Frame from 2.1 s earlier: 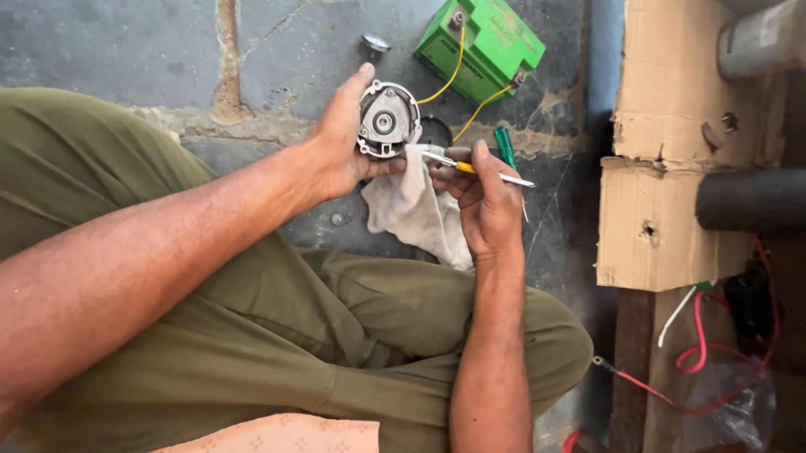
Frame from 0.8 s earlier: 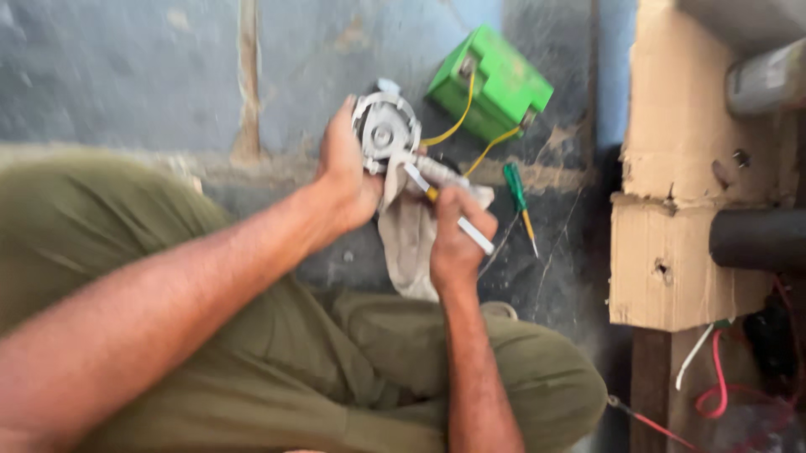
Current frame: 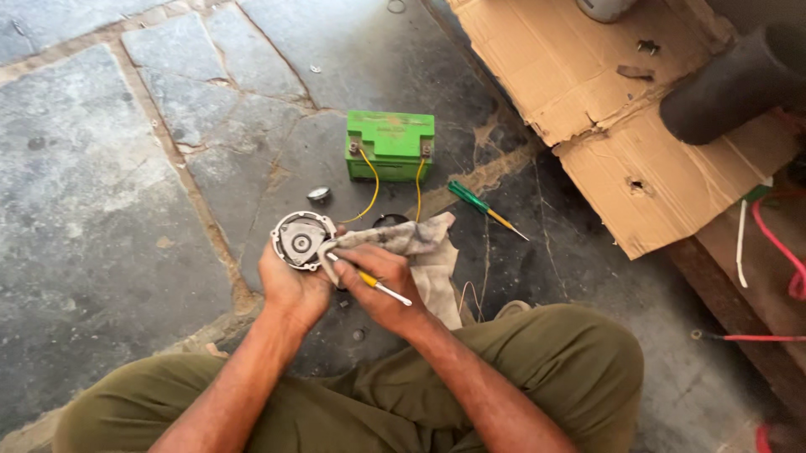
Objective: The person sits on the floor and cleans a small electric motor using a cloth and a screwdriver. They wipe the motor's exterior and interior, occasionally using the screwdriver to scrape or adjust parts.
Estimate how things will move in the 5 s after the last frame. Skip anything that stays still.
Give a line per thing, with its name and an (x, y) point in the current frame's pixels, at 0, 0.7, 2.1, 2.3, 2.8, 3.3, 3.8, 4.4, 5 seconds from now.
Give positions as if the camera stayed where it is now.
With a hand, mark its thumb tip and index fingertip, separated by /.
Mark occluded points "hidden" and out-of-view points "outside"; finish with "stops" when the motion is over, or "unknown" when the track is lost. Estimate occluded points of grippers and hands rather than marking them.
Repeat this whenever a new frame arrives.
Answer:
small red electric motor: (302, 240) (304, 241) (305, 236) (310, 235) (329, 249) (334, 245) (314, 236) stops
dirty white cloth: (426, 255) (434, 271) (436, 275) (438, 278) (425, 294) (402, 317) (564, 274) (486, 276) (486, 276)
yellow-handled screwdriver: (369, 279) (372, 285) (386, 274) (378, 276) (394, 269) (412, 260) (673, 274) (463, 255) (383, 269)
left hand: (286, 230)/(315, 223) (284, 228)/(317, 222) (277, 221)/(318, 216) (276, 218)/(322, 215) (311, 232)/(308, 210) (307, 217)/(333, 215) (287, 207)/(332, 209) (290, 218)/(324, 214) (288, 220)/(326, 216)
right hand: (341, 268)/(339, 254) (344, 276)/(344, 258) (354, 266)/(352, 255) (350, 273)/(349, 259) (359, 267)/(356, 267) (380, 237)/(368, 262) (713, 247)/(662, 263) (433, 250)/(449, 259) (360, 269)/(359, 256)

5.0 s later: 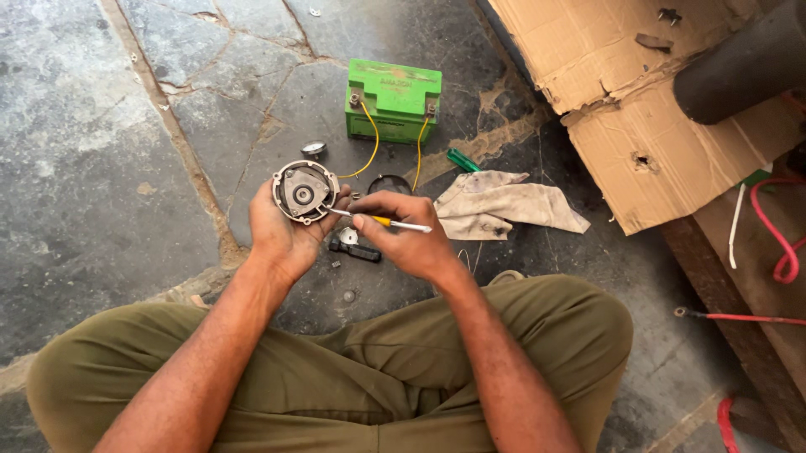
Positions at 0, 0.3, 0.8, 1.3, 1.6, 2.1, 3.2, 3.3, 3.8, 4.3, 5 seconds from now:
dirty white cloth: (501, 206) (501, 206) (501, 206) (501, 206) (501, 206) (501, 206) (501, 206) (501, 206) (468, 220) (299, 208) hidden
yellow-handled screwdriver: (380, 220) (361, 237) (369, 235) (346, 244) (374, 234) (353, 250) (457, 208) (448, 211) (437, 201) (435, 195) (357, 253)
right hand: (357, 221)/(355, 209) (343, 237)/(340, 218) (351, 232)/(351, 214) (342, 247)/(325, 223) (353, 233)/(349, 220) (332, 240)/(327, 220) (440, 202)/(447, 215) (432, 197)/(438, 212) (438, 176)/(426, 210) (448, 182)/(425, 188) (343, 246)/(339, 226)

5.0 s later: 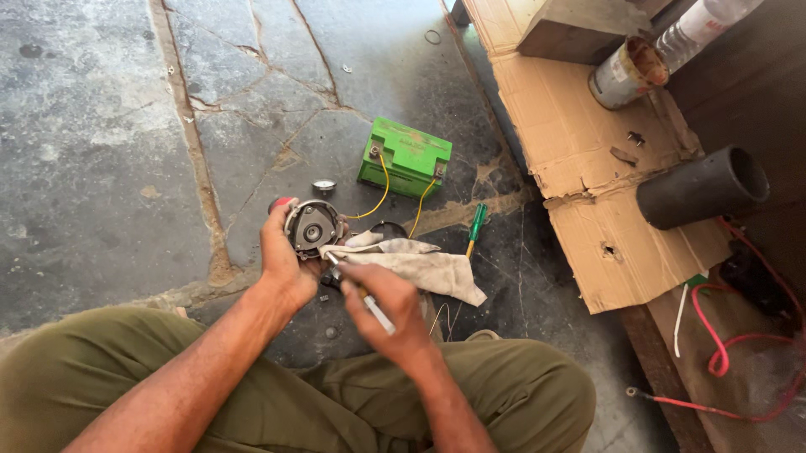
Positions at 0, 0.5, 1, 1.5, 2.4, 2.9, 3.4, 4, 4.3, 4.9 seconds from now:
small red electric motor: (310, 226) (318, 231) (318, 227) (307, 220) (310, 206) (306, 214) (313, 219) (317, 209) (317, 226) (317, 224)
dirty white cloth: (418, 266) (437, 268) (418, 271) (403, 270) (414, 272) (409, 271) stops
yellow-handled screwdriver: (361, 294) (365, 276) (368, 279) (352, 273) (353, 268) (349, 269) (346, 284) (354, 279) (367, 275) (346, 278)
left hand: (290, 203)/(325, 208) (303, 205)/(330, 211) (305, 203)/(329, 210) (293, 196)/(311, 203) (320, 204)/(307, 195) (301, 196)/(308, 200) (301, 197)/(330, 207) (327, 209)/(322, 202) (301, 198)/(341, 206) (300, 201)/(338, 211)
right hand: (349, 286)/(347, 266) (374, 263)/(356, 259) (349, 270)/(364, 255) (362, 288)/(365, 272) (355, 277)/(363, 266) (353, 280)/(360, 277) (350, 274)/(345, 292) (355, 278)/(362, 287) (372, 267)/(365, 287) (346, 279)/(350, 276)

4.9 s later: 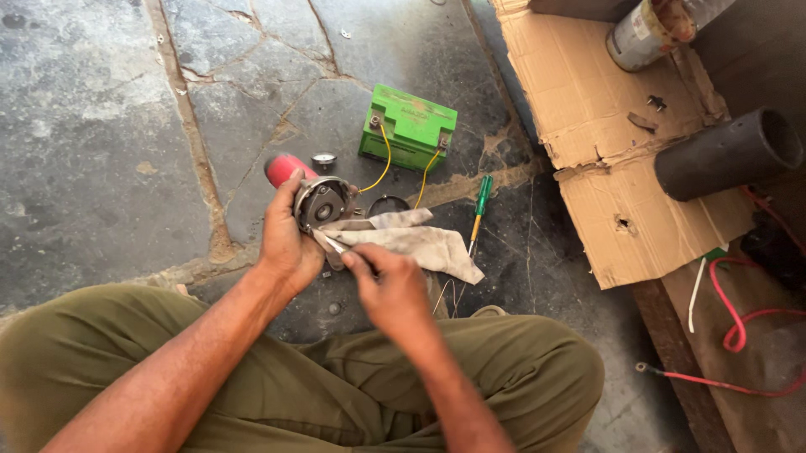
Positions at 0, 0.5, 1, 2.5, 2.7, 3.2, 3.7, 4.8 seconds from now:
small red electric motor: (315, 199) (315, 203) (324, 207) (315, 201) (312, 200) (268, 185) (284, 192) (294, 193)
dirty white cloth: (409, 244) (412, 245) (414, 244) (419, 244) (419, 244) (404, 246) (526, 256) (501, 263)
yellow-handled screwdriver: (346, 254) (353, 257) (347, 257) (369, 246) (366, 243) (341, 251) (651, 254) (382, 234)
left hand: (296, 175)/(337, 185) (297, 178)/(340, 187) (305, 181)/(347, 195) (288, 173)/(330, 176) (285, 174)/(327, 177) (231, 161)/(274, 158) (248, 169)/(288, 164) (285, 172)/(302, 169)
right hand: (346, 255)/(351, 253) (352, 255)/(359, 257) (352, 260)/(354, 264) (338, 257)/(356, 243) (339, 254)/(349, 246) (326, 257)/(331, 242) (612, 238)/(622, 234) (400, 217)/(382, 228)

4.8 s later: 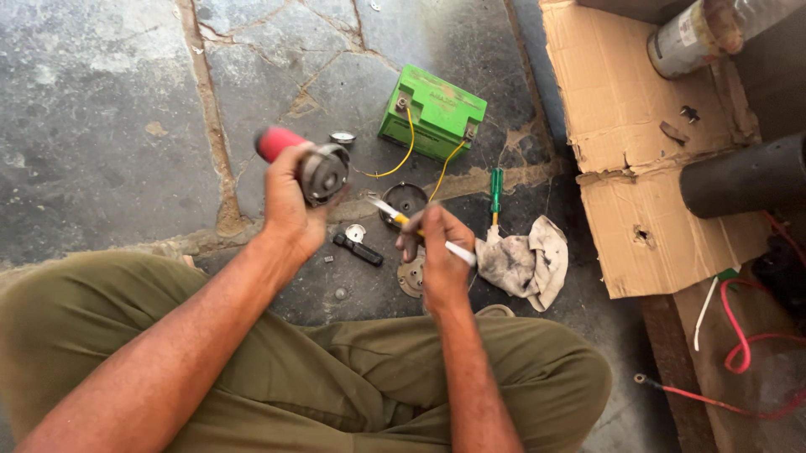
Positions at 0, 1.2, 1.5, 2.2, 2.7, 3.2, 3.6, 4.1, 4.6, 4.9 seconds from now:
small red electric motor: (314, 169) (328, 178) (316, 168) (328, 175) (326, 178) (320, 172) stops
yellow-handled screwdriver: (405, 223) (413, 236) (376, 250) (365, 254) (370, 263) (359, 255) (353, 255) (357, 255) (351, 259) (347, 258)
left hand: (308, 145)/(324, 144) (305, 149)/(338, 150) (288, 143)/(333, 139) (302, 150)/(341, 146) (301, 153)/(339, 150) (295, 150)/(338, 143) stops
right hand: (427, 206)/(405, 216) (429, 234)/(416, 213) (367, 248)/(372, 219) (352, 252)/(356, 226) (358, 258)/(356, 239) (348, 258)/(352, 230) (343, 257)/(348, 234) (347, 254)/(351, 226) (341, 256)/(346, 225) (340, 253)/(346, 224)

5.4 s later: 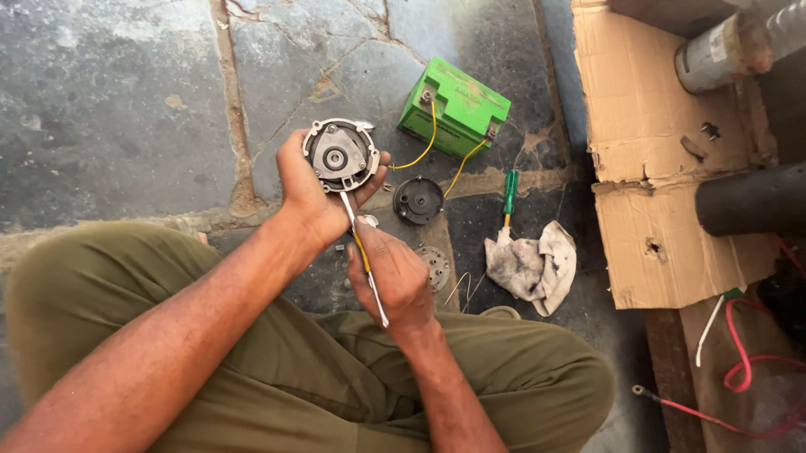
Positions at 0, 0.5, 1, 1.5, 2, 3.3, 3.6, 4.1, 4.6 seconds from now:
small red electric motor: (339, 155) (341, 157) (341, 156) (342, 157) (344, 157) (357, 184) (358, 188) (363, 190) (368, 194)
yellow-handled screwdriver: (361, 252) (363, 249) (361, 251) (362, 253) (390, 239) (513, 235) (493, 242) (499, 233) (484, 232)
green-handled screwdriver: (510, 199) (510, 199) (510, 199) (510, 199) (510, 199) (510, 199) (510, 199) (517, 204) (524, 208)
left hand: (313, 131)/(360, 129) (315, 132)/(360, 131) (314, 133)/(358, 131) (315, 135)/(360, 132) (315, 132)/(359, 132) (339, 151)/(376, 166) (343, 154)/(378, 170) (345, 157)/(382, 173) (353, 161)/(386, 177)
right hand: (356, 247)/(366, 217) (355, 245)/(365, 216) (354, 245)/(363, 218) (353, 247)/(362, 217) (384, 230)/(395, 213) (504, 219)/(512, 232) (487, 227)/(485, 244) (483, 219)/(492, 220) (478, 230)/(486, 218)

